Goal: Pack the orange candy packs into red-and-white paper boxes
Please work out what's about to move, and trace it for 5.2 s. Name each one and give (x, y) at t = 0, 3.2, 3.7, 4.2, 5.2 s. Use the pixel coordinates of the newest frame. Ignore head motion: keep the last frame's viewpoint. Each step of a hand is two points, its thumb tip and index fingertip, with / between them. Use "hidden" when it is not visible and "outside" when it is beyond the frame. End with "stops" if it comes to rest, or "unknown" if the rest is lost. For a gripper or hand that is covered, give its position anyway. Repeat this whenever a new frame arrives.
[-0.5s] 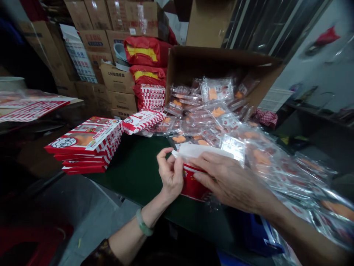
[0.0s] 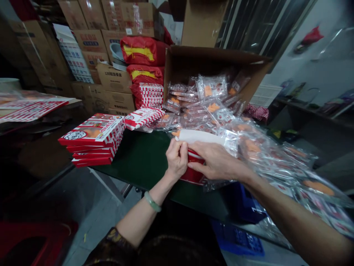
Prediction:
red-and-white paper box: (195, 164) (179, 151) (189, 159) (196, 158) (191, 151)
left hand: (184, 145)/(187, 150) (166, 134)/(164, 138) (178, 141)/(164, 137) unknown
right hand: (191, 160)/(188, 150) (193, 206)/(192, 204) (210, 161)/(215, 155) (210, 155)/(208, 146) (211, 154)/(205, 151)

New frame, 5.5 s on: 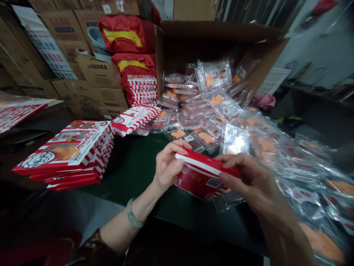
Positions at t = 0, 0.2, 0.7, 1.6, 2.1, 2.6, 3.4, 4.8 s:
red-and-white paper box: (202, 176) (202, 174) (202, 178) (201, 176) (205, 175) (200, 172) (194, 169) (212, 170)
left hand: (186, 160)/(185, 155) (197, 156)/(193, 152) (195, 153)/(194, 156) (187, 155)/(182, 157) (197, 179)/(187, 160) unknown
right hand: (219, 173)/(223, 169) (217, 167)/(215, 159) (221, 168)/(214, 165) (218, 175)/(219, 171) (218, 176)/(220, 173) (336, 229)/(328, 234) (301, 232)/(303, 241) (209, 170)/(203, 186)

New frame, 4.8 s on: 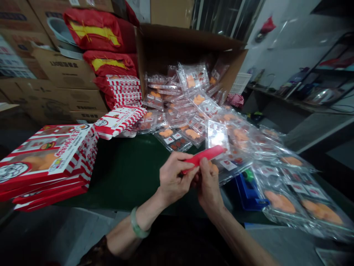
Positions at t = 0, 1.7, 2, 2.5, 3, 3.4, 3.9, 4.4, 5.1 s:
red-and-white paper box: (202, 159) (44, 149) stops
red-and-white paper box: (118, 120) (118, 120) (118, 120) (118, 120) (121, 119) (124, 120) (124, 119) (156, 116) (178, 148)
orange candy pack in clear wrapper: (230, 165) (215, 164) (221, 166) hidden hidden hidden hidden (215, 166) (215, 166)
right hand: (200, 158)/(196, 174) (210, 170)/(209, 163) (251, 169)/(261, 160) (141, 138)/(138, 133) (117, 139)/(119, 132) (123, 136)/(123, 130) (133, 124)/(135, 123) (176, 92)/(174, 99) (186, 130)/(186, 119)

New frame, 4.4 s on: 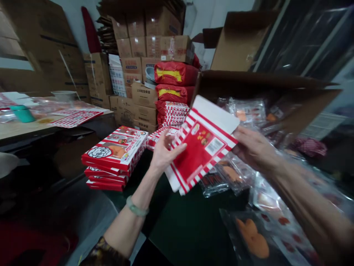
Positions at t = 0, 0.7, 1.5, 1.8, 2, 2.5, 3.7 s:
red-and-white paper box: (200, 146) (215, 189) (219, 180) (219, 187) (221, 191) (227, 192) (228, 185)
left hand: (188, 148)/(174, 133) (216, 175)/(213, 178) (220, 174)/(212, 168) (218, 174)/(212, 168) (219, 175)/(214, 169) (216, 179)/(212, 171) (192, 193)/(192, 175)
right hand: (231, 131)/(225, 137) (231, 172)/(234, 159) (244, 171)/(259, 158) (240, 187)/(242, 191) (238, 191)/(234, 176) (238, 189)/(242, 177) (245, 199)/(244, 192)

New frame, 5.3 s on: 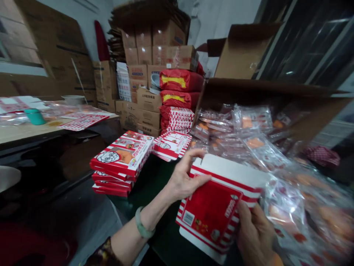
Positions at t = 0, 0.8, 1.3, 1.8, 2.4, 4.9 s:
red-and-white paper box: (216, 207) (210, 206) (213, 195) (201, 196) (199, 198) hidden
left hand: (211, 179)/(206, 160) (198, 176)/(196, 175) (201, 175)/(196, 167) (189, 167)/(184, 158) (186, 170)/(190, 173) unknown
right hand: (237, 207)/(234, 200) (229, 198)/(239, 190) (232, 198)/(246, 179) (232, 189)/(234, 181) (226, 192)/(223, 189) outside

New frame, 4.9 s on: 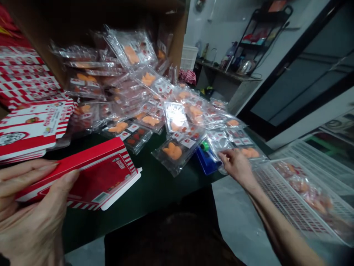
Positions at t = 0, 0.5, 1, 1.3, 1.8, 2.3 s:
red-and-white paper box: hidden hidden (91, 174) (74, 179) (98, 167) (60, 170)
right hand: (219, 154)/(220, 157) (221, 159)/(223, 164) (210, 180)/(216, 185) (95, 168)/(105, 185) (85, 157)/(104, 184) (120, 168)/(130, 164)

